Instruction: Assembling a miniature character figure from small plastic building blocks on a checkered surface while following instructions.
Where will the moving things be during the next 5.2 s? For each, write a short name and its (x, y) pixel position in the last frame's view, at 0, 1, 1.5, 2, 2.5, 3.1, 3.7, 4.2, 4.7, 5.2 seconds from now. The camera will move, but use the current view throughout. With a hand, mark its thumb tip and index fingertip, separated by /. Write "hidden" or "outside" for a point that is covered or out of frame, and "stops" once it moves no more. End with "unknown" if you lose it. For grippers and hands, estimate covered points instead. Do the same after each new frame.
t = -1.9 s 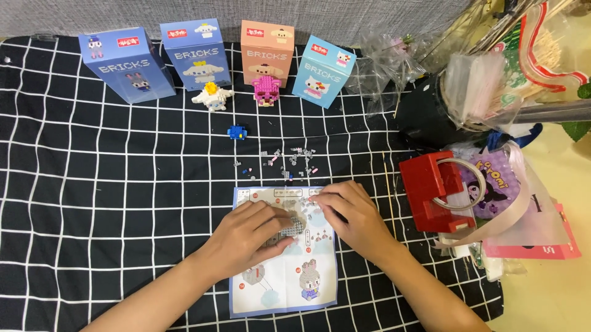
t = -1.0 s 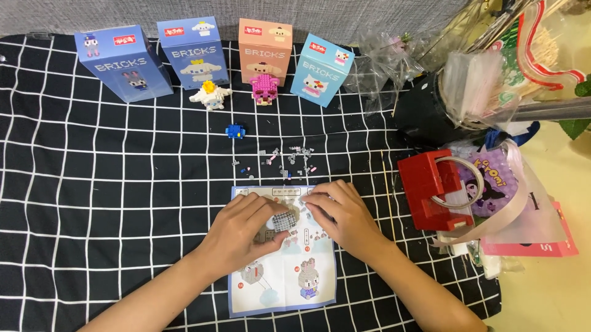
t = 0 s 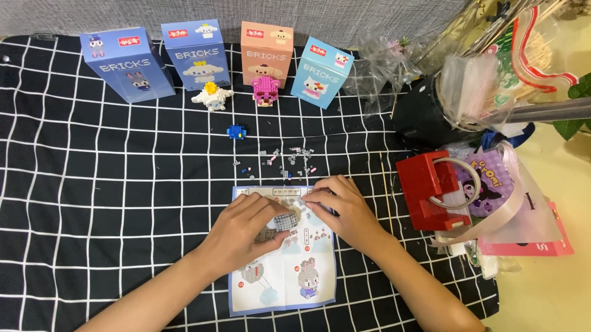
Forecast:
right hand: (310, 207)/(303, 198) (302, 227)/(297, 221) (303, 227)/(299, 223) (302, 225)/(298, 221) (299, 226)/(297, 218) (299, 228)/(296, 221) (299, 227)/(295, 221) (300, 223)/(296, 219) (300, 220)/(299, 209) (305, 216)/(304, 198)

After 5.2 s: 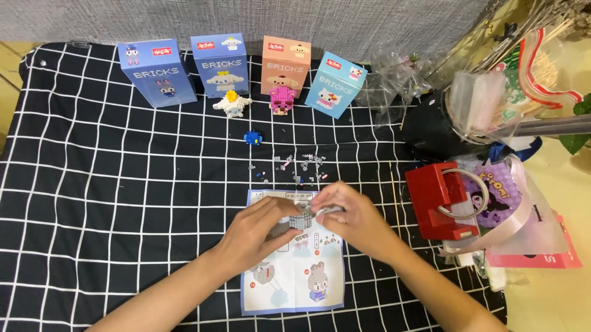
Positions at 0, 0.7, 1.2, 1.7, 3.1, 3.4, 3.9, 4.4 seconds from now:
left hand: (299, 232)/(302, 215) (303, 238)/(300, 214) (296, 238)/(298, 211) (303, 241)/(308, 212) (299, 238)/(304, 228) (296, 237)/(298, 226) (298, 238)/(303, 227) (298, 241)/(306, 216)
right hand: (317, 220)/(316, 202) (329, 209)/(322, 200) (314, 210)/(312, 202) (317, 209)/(316, 204) (308, 234)/(315, 223) (307, 231)/(310, 209) (310, 233)/(302, 204) (307, 242)/(313, 206)

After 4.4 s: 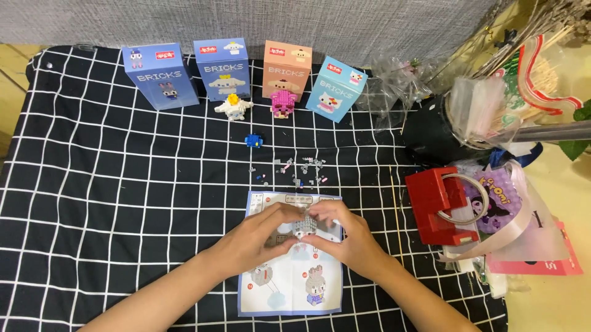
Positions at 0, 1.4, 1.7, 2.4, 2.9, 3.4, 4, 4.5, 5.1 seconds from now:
grey brick figure head: (305, 227) (303, 234) (303, 232) (302, 229) (302, 232) (300, 224) (291, 209) (293, 225) (293, 225)
left hand: (297, 245)/(305, 219) (296, 247)/(301, 223) (296, 244)/(300, 220) (296, 242)/(303, 215) (295, 244)/(304, 218) (299, 242)/(299, 200) (292, 226)/(292, 192) (296, 241)/(304, 216) (299, 245)/(303, 207)
right hand: (306, 245)/(313, 209) (306, 250)/(311, 224) (307, 247)/(311, 221) (306, 245)/(310, 217) (307, 245)/(309, 219) (305, 241)/(308, 213) (317, 229)/(322, 202) (328, 225)/(327, 216) (338, 213)/(333, 204)

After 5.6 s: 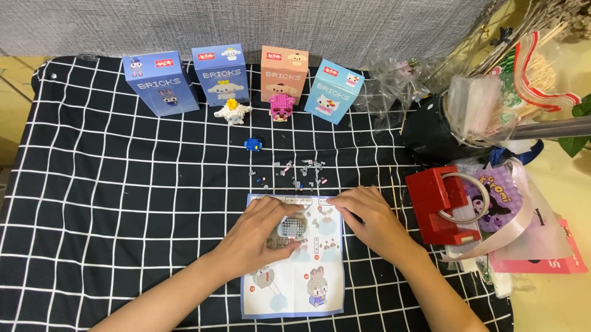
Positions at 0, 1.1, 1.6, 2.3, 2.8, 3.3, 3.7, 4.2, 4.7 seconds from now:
right hand: (338, 212)/(329, 203) (335, 214)/(326, 204) (336, 213)/(325, 203) (328, 220)/(316, 212) (326, 219)/(318, 212) (346, 204)/(341, 196) (366, 195)/(363, 188) (366, 196)/(362, 187) (360, 199)/(358, 189)

